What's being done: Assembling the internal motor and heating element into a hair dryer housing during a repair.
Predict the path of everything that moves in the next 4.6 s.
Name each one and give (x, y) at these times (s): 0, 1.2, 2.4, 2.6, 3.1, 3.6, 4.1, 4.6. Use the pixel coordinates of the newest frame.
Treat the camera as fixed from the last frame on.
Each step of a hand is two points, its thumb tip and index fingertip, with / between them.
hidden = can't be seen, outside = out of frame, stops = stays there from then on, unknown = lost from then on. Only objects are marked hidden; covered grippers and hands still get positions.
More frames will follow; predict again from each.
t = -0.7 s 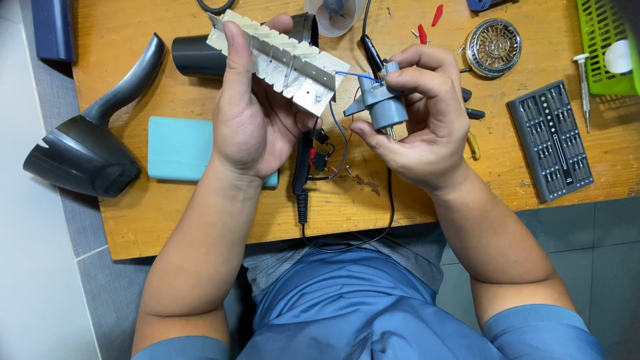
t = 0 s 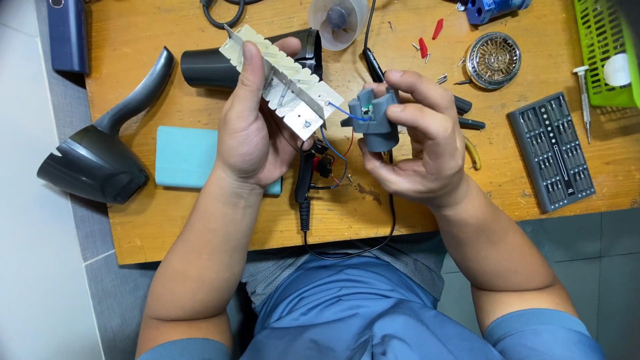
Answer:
notched mica heating element: (282, 82) (261, 104) (283, 92) (284, 94) (295, 101) (299, 105) (301, 106) (311, 106)
motor in blue-gray mount: (376, 120) (394, 129) (388, 116) (390, 116) (395, 122) (395, 126) (399, 128) (399, 121)
left hand: (250, 46)/(301, 47) (238, 98)/(273, 76) (287, 93)/(304, 72) (285, 95)/(304, 72) (318, 121)/(313, 85) (324, 129)/(319, 86) (324, 131)/(323, 86) (333, 128)/(330, 87)
right hand: (365, 144)/(395, 112) (393, 154)/(410, 100) (394, 138)/(386, 86) (395, 138)/(388, 88) (399, 141)/(397, 87) (387, 155)/(389, 86) (387, 157)/(391, 91) (385, 157)/(390, 79)

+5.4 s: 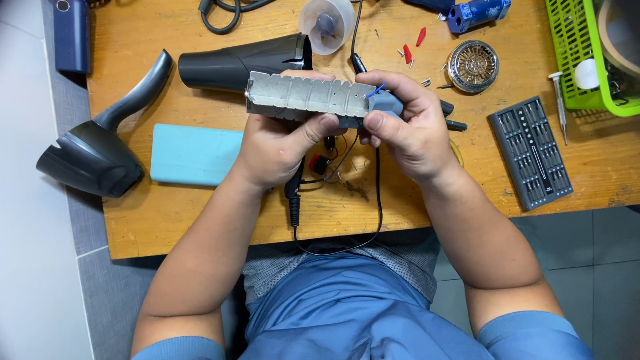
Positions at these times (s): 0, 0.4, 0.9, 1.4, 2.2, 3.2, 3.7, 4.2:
notched mica heating element: (308, 98) (327, 77) (333, 69) (336, 74) (399, 88) (357, 88) hidden hidden
motor in blue-gray mount: (385, 106) (404, 91) (408, 86) (410, 99) (429, 102) (393, 94) (389, 100) (386, 98)
black hair dryer barrel housing with handle: (256, 63) (256, 63) (253, 53) (220, 39) (334, 53) (337, 57) (352, 66) (352, 70)
left hand: (333, 117)/(325, 82) (304, 123)/(283, 97) (312, 117)/(295, 124) (294, 106)/(280, 83) (386, 149)/(378, 119) (374, 164)/(375, 132) (388, 173)/(389, 143) (385, 177)/(387, 154)
right hand: (366, 116)/(359, 80) (378, 102)/(381, 63) (381, 94)/(386, 59) (375, 110)/(398, 66) (394, 109)/(426, 65) (387, 123)/(415, 75) (374, 122)/(411, 83) (364, 114)/(397, 83)

